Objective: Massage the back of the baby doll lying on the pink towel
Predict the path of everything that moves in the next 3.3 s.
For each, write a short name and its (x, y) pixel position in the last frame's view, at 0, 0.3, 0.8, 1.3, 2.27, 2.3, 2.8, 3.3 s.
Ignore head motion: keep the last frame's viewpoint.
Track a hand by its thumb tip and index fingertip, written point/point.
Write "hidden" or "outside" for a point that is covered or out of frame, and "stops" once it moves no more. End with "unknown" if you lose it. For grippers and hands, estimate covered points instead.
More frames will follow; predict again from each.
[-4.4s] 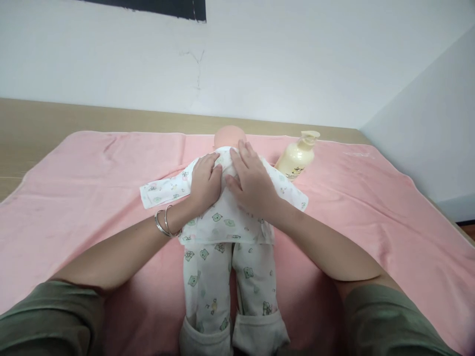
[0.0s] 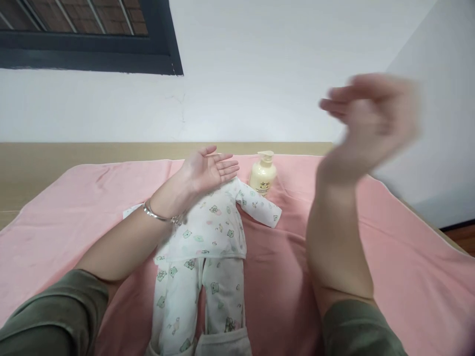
left hand: (219, 149)/(232, 153) (226, 139)/(244, 145) (230, 148)/(247, 148) (192, 143)/(213, 146) (157, 127)/(184, 122) (154, 126)/(181, 120) (122, 115)/(153, 97) (99, 107)/(138, 88)
right hand: (324, 103)/(309, 87) (240, 141)/(244, 138) (237, 145)/(241, 159) (241, 154)/(247, 161) (245, 154)/(247, 153) (245, 154)/(247, 153) (235, 140)/(234, 128) (122, 227)/(72, 150)

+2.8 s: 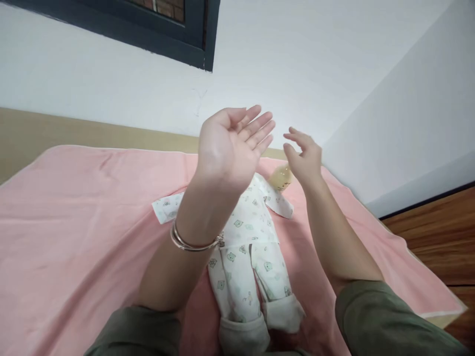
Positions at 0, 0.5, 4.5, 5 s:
left hand: (239, 114)/(257, 102) (249, 108)/(258, 94) unknown
right hand: (286, 146)/(282, 136) (296, 210)/(319, 153) unknown

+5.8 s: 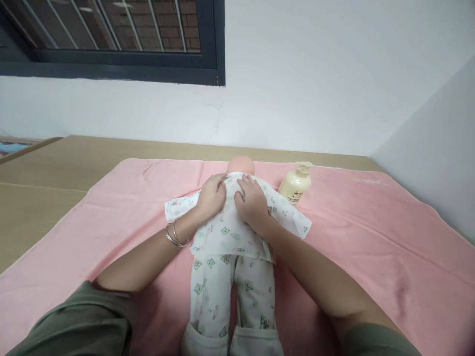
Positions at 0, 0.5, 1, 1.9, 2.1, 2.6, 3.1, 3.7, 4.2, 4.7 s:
left hand: (223, 182)/(229, 174) (224, 188)/(229, 180) (223, 189)/(228, 180) (230, 184)/(233, 177) (231, 190)/(235, 179) (230, 189)/(235, 181) (228, 189)/(228, 178) (231, 186)/(231, 184) (231, 184)/(228, 179) (234, 193)/(234, 185)
right hand: (238, 192)/(234, 180) (234, 194)/(237, 177) (235, 193)/(237, 177) (230, 203)/(229, 185) (241, 187)/(240, 175) (233, 200)/(226, 185) (234, 201)/(231, 183) (236, 198)/(238, 182) (236, 196)/(241, 183) (240, 188)/(242, 183)

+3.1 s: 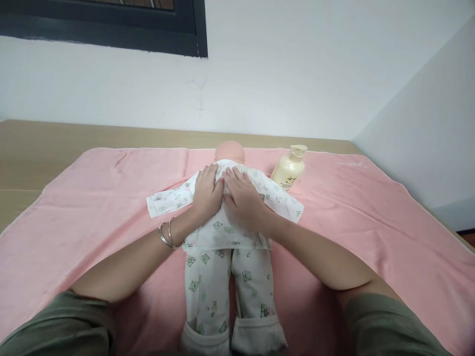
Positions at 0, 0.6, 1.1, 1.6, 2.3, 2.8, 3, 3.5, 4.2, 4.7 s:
left hand: (219, 178)/(219, 166) (222, 174)/(222, 173) (222, 172)/(219, 167) (227, 182)/(225, 173) (224, 177)/(223, 175) (228, 184)/(227, 179) (225, 177)/(226, 175) (223, 176)/(222, 167) (226, 184)/(224, 179) (226, 182)/(221, 173)
right hand: (228, 191)/(223, 172) (230, 187)/(230, 170) (229, 185)/(233, 171) (233, 176)/(235, 171) (233, 181)/(233, 171) (232, 172)/(238, 162) (231, 183)/(231, 171) (232, 179)/(234, 166) (233, 182)/(233, 172) (235, 175)/(241, 166)

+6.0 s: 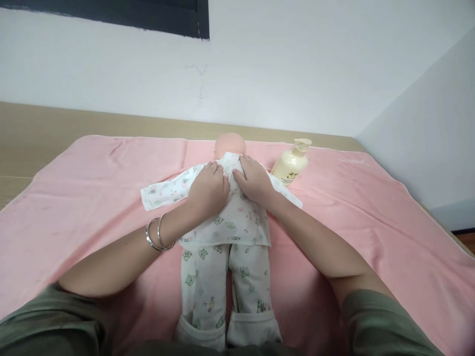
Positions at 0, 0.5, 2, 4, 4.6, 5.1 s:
left hand: (225, 175)/(226, 170) (222, 170)/(224, 163) (217, 171)/(223, 162) (275, 117)/(287, 121) (256, 139)/(274, 141) (220, 160)/(243, 159)
right hand: (236, 166)/(237, 160) (229, 174)/(228, 160) (232, 178)/(224, 158) (281, 131)/(279, 151) (275, 137)/(280, 145) (274, 148)/(276, 147)

